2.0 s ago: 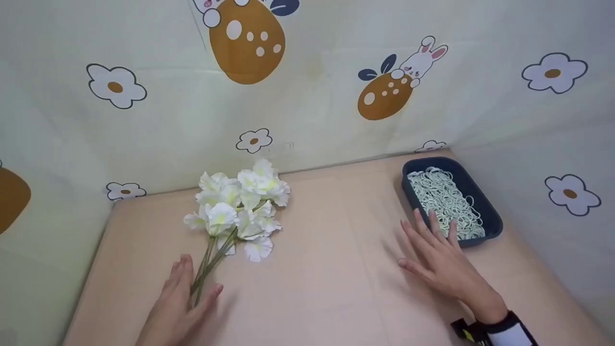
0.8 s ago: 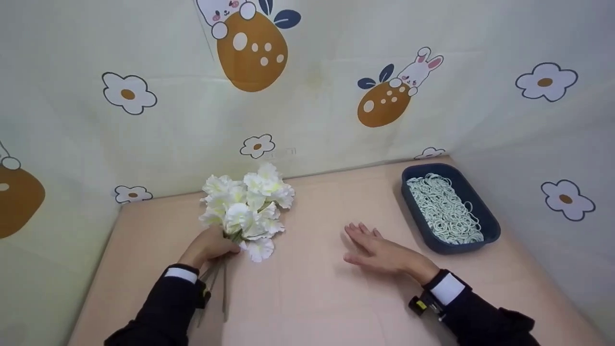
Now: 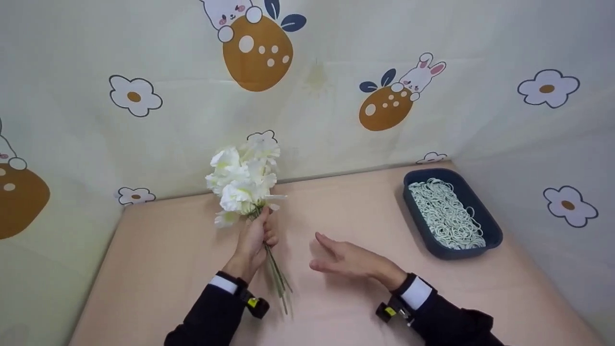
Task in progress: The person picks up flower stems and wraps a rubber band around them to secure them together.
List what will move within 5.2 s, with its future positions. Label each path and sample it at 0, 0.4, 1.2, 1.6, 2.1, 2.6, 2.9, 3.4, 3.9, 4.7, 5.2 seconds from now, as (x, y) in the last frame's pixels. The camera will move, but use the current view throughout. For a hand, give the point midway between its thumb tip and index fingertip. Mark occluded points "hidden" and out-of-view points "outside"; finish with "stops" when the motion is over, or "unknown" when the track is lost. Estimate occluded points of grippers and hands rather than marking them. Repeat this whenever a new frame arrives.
bunch of white artificial flowers: (250, 197) (247, 202) (250, 229) (245, 229) (241, 224) (230, 222) (219, 221) (198, 224) (191, 225) stops
pale green rubber band: hidden hidden hidden hidden hidden hidden hidden hidden hidden (443, 203) (366, 217)
left hand: (265, 214) (264, 220) (285, 237) (277, 233) (272, 233) (266, 232) (254, 229) (235, 226) stops
right hand: (311, 251) (302, 261) (312, 254) (316, 273) (313, 278) (307, 277) (304, 254) (389, 194) (436, 225) (438, 205) (365, 219)

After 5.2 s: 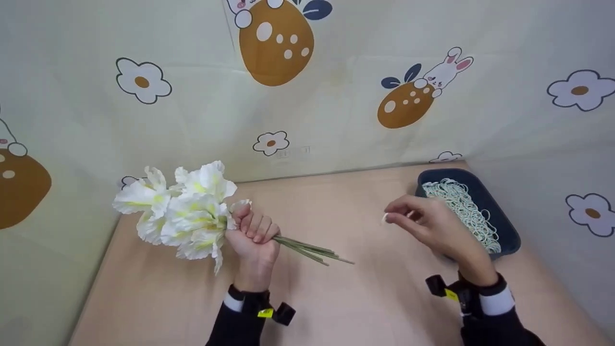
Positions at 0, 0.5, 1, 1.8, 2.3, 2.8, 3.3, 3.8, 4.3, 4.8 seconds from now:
bunch of white artificial flowers: (201, 218) (203, 215) (206, 215) (220, 215) (244, 217) (239, 214) (218, 214) (198, 219) (200, 216) (239, 203)
pale green rubber band: (385, 218) (345, 250) (340, 255) (333, 258) (329, 259) (331, 248) (314, 258) (295, 265) (303, 258) (321, 257)
left hand: (243, 220) (245, 219) (248, 220) (260, 222) (283, 229) (276, 229) (256, 227) (236, 225) (242, 224) (269, 224)
right hand: (384, 220) (343, 252) (336, 256) (328, 258) (323, 254) (331, 238) (307, 273) (294, 306) (305, 281) (333, 236)

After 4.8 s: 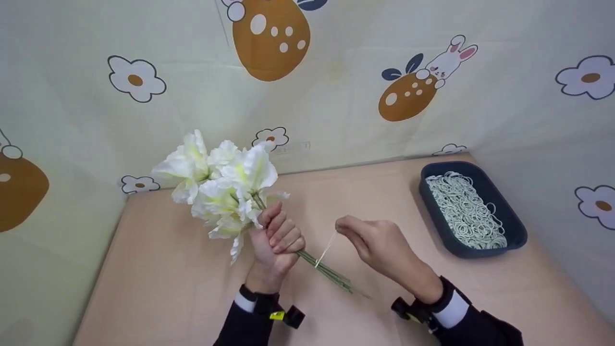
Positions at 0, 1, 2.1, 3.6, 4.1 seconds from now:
bunch of white artificial flowers: (237, 202) (203, 219) (191, 218) (171, 223) (187, 216)
pale green rubber band: (322, 256) (308, 259) (306, 254) (301, 239) (312, 245)
left hand: (269, 223) (247, 227) (242, 227) (226, 227) (241, 227)
right hand: (334, 234) (297, 278) (305, 282) (334, 242) (334, 243)

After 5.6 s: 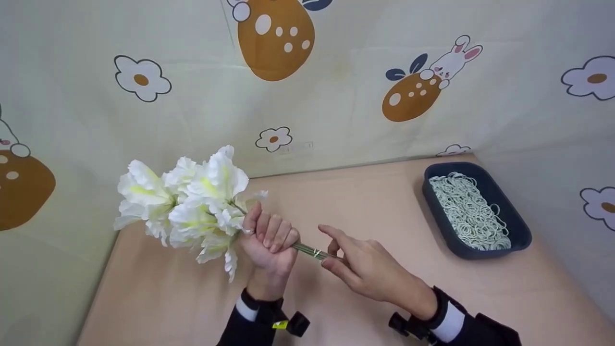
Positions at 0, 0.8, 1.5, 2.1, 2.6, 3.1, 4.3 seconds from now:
bunch of white artificial flowers: (209, 212) (206, 212) (208, 211) (217, 205) (251, 186) (280, 186) (321, 210)
pale green rubber band: (318, 254) (314, 252) (314, 253) (321, 255) (337, 250) (337, 263) (333, 287)
left hand: (255, 224) (252, 223) (253, 223) (264, 218) (309, 224) (318, 242) (324, 266)
right hand: (317, 247) (315, 266) (321, 270) (326, 273) (341, 270) (338, 283) (333, 309)

